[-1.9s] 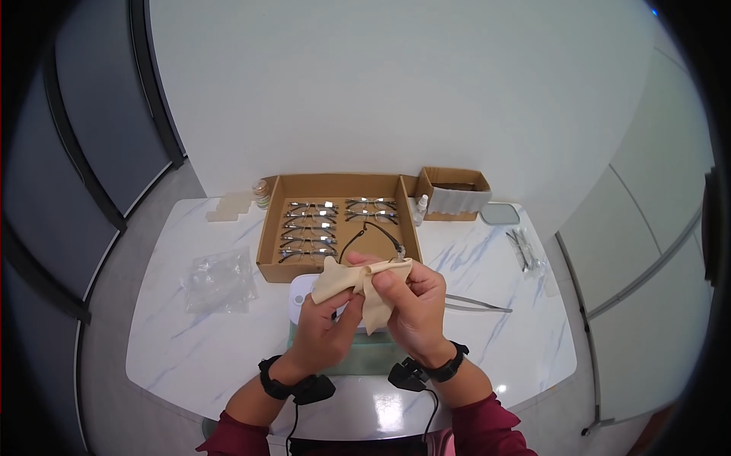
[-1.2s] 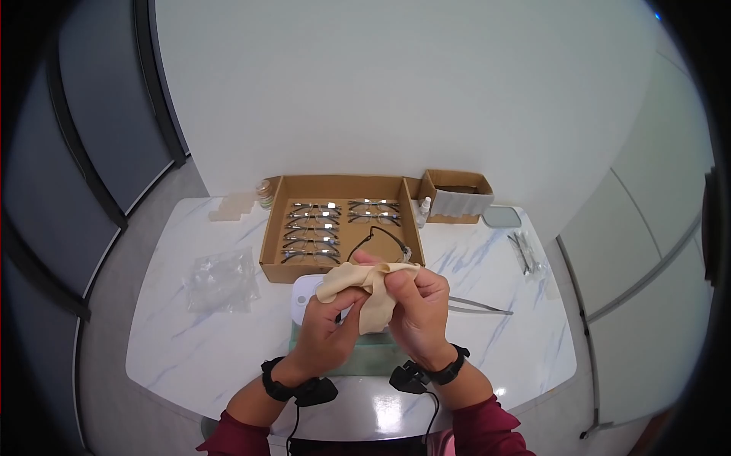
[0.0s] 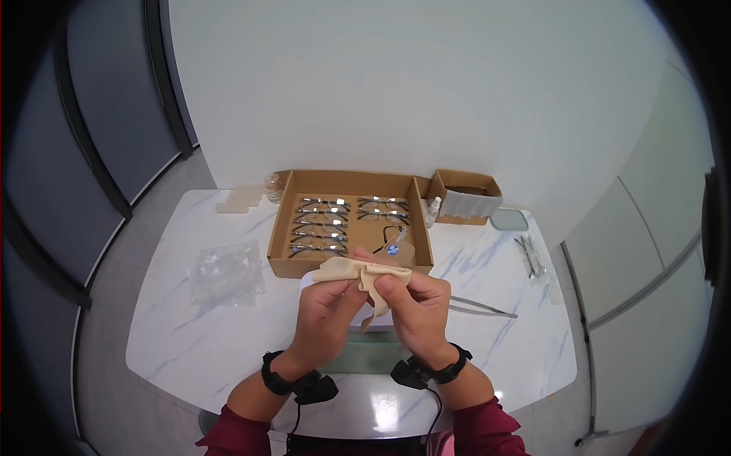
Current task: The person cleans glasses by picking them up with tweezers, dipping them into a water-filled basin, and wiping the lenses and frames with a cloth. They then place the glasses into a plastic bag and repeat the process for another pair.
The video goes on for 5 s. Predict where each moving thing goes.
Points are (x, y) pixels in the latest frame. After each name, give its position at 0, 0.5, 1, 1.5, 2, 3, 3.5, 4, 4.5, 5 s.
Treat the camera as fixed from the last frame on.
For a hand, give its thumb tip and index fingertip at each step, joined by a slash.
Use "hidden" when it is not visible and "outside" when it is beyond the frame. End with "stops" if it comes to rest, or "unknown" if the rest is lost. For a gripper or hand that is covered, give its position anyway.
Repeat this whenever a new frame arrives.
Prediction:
beige cleaning cloth: (367, 280) (374, 270) (363, 284) (350, 297) (360, 308) (365, 312) (363, 309) (366, 306) (375, 316) (369, 306)
glasses with black temples and blue sticker: (386, 258) (306, 235) (326, 238) (336, 242) (363, 258) (361, 257) (356, 256) stops
left hand: (361, 285)/(378, 285) (293, 244)/(326, 250) (315, 246)/(344, 262) (323, 249)/(343, 268) (354, 275)/(381, 282) (352, 272)/(382, 265) (345, 271)/(376, 267) stops
right hand: (380, 281)/(364, 268) (397, 260)/(376, 251) (383, 269)/(364, 275) (364, 296)/(350, 294) (360, 297)/(348, 294) (362, 296)/(355, 291) (370, 282)/(356, 284) (364, 290)/(361, 286) (366, 291)/(354, 302) (368, 279)/(358, 280)

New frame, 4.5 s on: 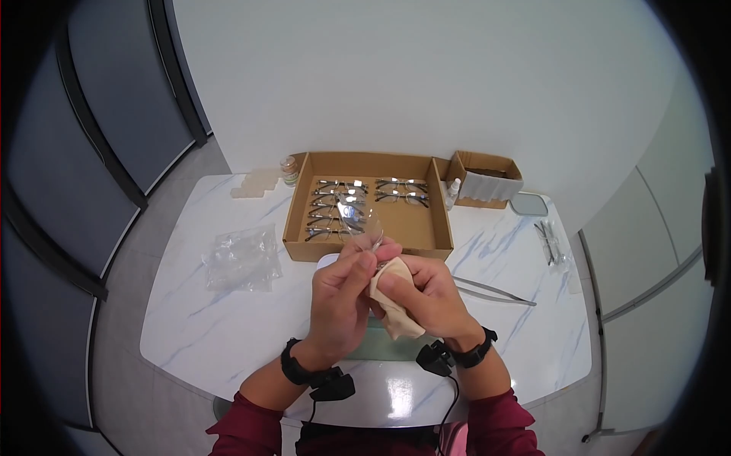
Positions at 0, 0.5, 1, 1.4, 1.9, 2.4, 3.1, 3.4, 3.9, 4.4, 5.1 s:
beige cleaning cloth: (393, 301) (387, 291) (381, 291) (379, 299) (381, 297) (379, 297) (372, 295) (379, 293) (388, 300) (373, 303) (479, 250)
glasses with black temples and blue sticker: (372, 242) (371, 240) (366, 239) (359, 236) (357, 239) (345, 236) (336, 234) (356, 240) (368, 245) (336, 238) (315, 228)
left hand: (362, 258)/(392, 249) (360, 254)/(392, 248) (355, 252)/(386, 246) (344, 247)/(379, 246) (346, 252)/(377, 248) (332, 242)/(364, 243) (321, 239)/(352, 237) (344, 251)/(374, 252) (361, 258)/(389, 255) (319, 241)/(352, 242) (295, 223)/(328, 227)
right hand: (384, 275)/(371, 287) (387, 262)/(375, 263) (380, 271)/(373, 273) (376, 283)/(368, 275) (374, 278)/(370, 283) (368, 293)/(366, 286) (372, 292)/(364, 282) (385, 278)/(371, 278) (375, 286)/(366, 289) (372, 293)/(362, 292) (514, 220)/(492, 215)

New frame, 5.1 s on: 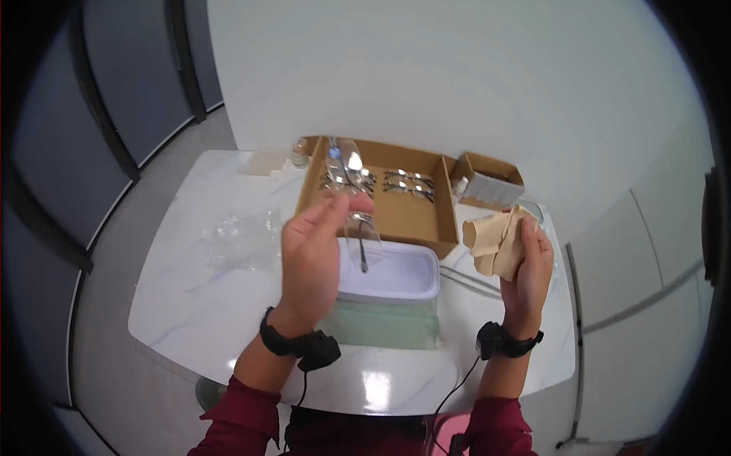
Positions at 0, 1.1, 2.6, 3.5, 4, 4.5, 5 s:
beige cleaning cloth: (497, 242) (461, 329) stops
glasses with black temples and blue sticker: (354, 205) (402, 244) (429, 242) stops
left hand: (336, 199)/(366, 206) (396, 260)/(397, 280) (378, 239)/(390, 200) (413, 264)/(408, 207) (413, 262)/(405, 207) unknown
right hand: (527, 219)/(507, 213) (486, 246)/(468, 232) (489, 230)/(464, 241) stops

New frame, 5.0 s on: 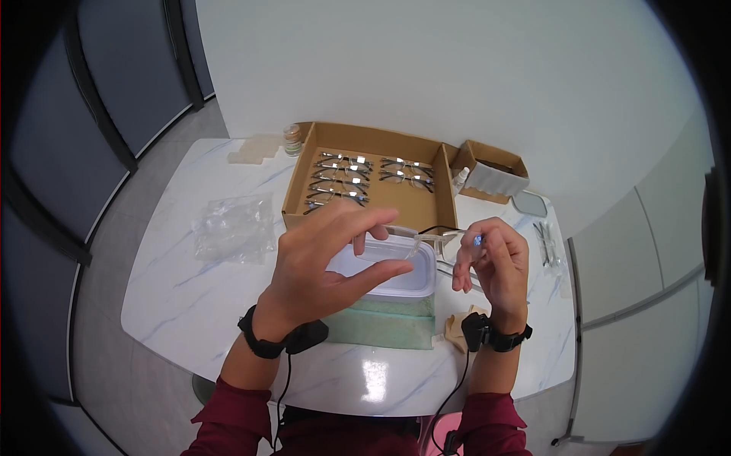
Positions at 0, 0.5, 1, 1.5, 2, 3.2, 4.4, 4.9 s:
glasses with black temples and blue sticker: (425, 241) (433, 267) (439, 244) (426, 233) (422, 219) (424, 244) (407, 243) (414, 250)
left hand: (401, 268)/(395, 212) (402, 277)/(404, 248) (417, 257)/(402, 183) (365, 225)/(370, 210) (361, 223)/(368, 206) (382, 248)/(407, 229) (359, 221)/(354, 206) (377, 277)/(390, 234)
right hand: (493, 232)/(465, 238) (490, 232)/(469, 243) (497, 239)/(496, 225) (473, 240)/(488, 236) (475, 229)/(487, 224) (476, 223)/(487, 201) (456, 258)/(445, 241) (465, 248)/(451, 246)

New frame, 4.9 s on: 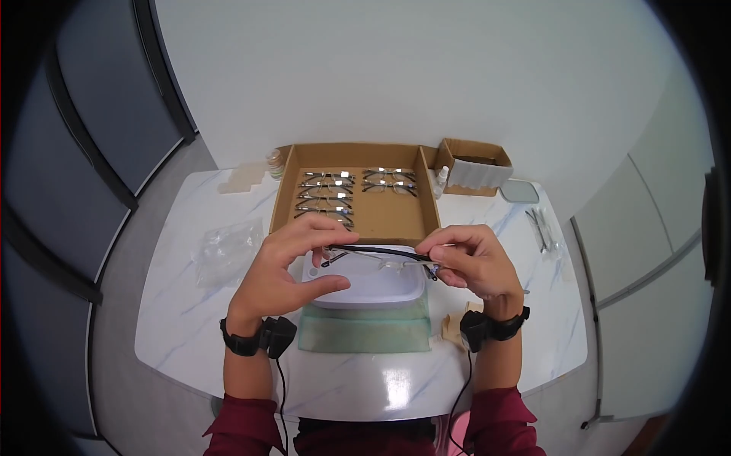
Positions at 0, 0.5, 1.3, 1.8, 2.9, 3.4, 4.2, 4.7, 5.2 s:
glasses with black temples and blue sticker: (380, 256) (385, 261) (373, 242) (373, 241) (377, 241) stops
left hand: (347, 286)/(352, 244) (359, 283)/(360, 244) (346, 260)/(346, 226) (348, 258)/(348, 223) (341, 267)/(331, 225) stops
right hand: (433, 248)/(420, 248) (425, 249)/(413, 250) (408, 264)/(410, 222) (409, 260)/(411, 222) (412, 262)/(416, 225) (410, 264)/(421, 230) stops

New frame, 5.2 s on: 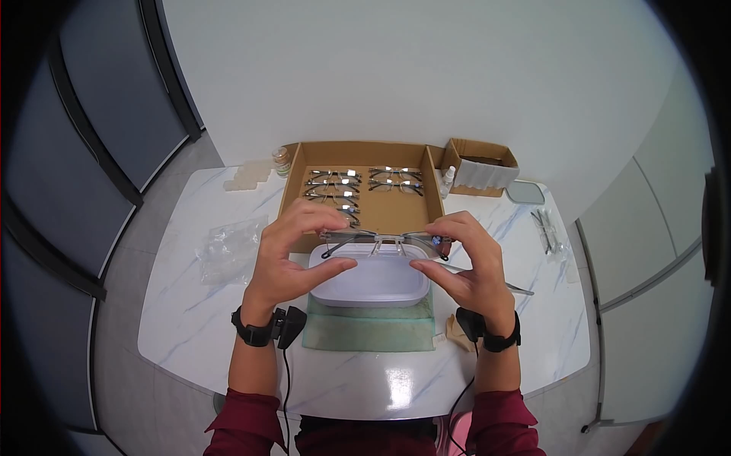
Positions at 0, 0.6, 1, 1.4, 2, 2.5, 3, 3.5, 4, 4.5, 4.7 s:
glasses with black temples and blue sticker: (387, 242) (387, 244) (386, 245) (396, 233) (386, 239) (386, 245) (370, 257) (360, 266) (368, 260) (368, 253) (370, 254)
small clear plastic bag: hidden hidden hidden hidden (240, 249) (240, 238) (300, 262) (327, 272) (361, 260) (367, 248) (372, 251)
left hand: (351, 262)/(342, 227) (351, 266)/(341, 227) (350, 264)/(342, 228) (227, 233)/(220, 188) (256, 258)/(247, 221) (251, 243)/(244, 220) (317, 278)/(311, 237) (341, 284)/(344, 242) (362, 264)/(365, 236) (378, 253)/(373, 239) (380, 257)/(375, 244)
right hand: (415, 264)/(429, 228) (414, 266)/(431, 231) (414, 270)/(433, 235) (424, 260)/(443, 229) (418, 264)/(438, 237) (415, 268)/(433, 238) (403, 278)/(415, 248) (392, 285)/(400, 254) (388, 282)/(396, 249) (408, 260)/(411, 241) (407, 256)/(409, 247)

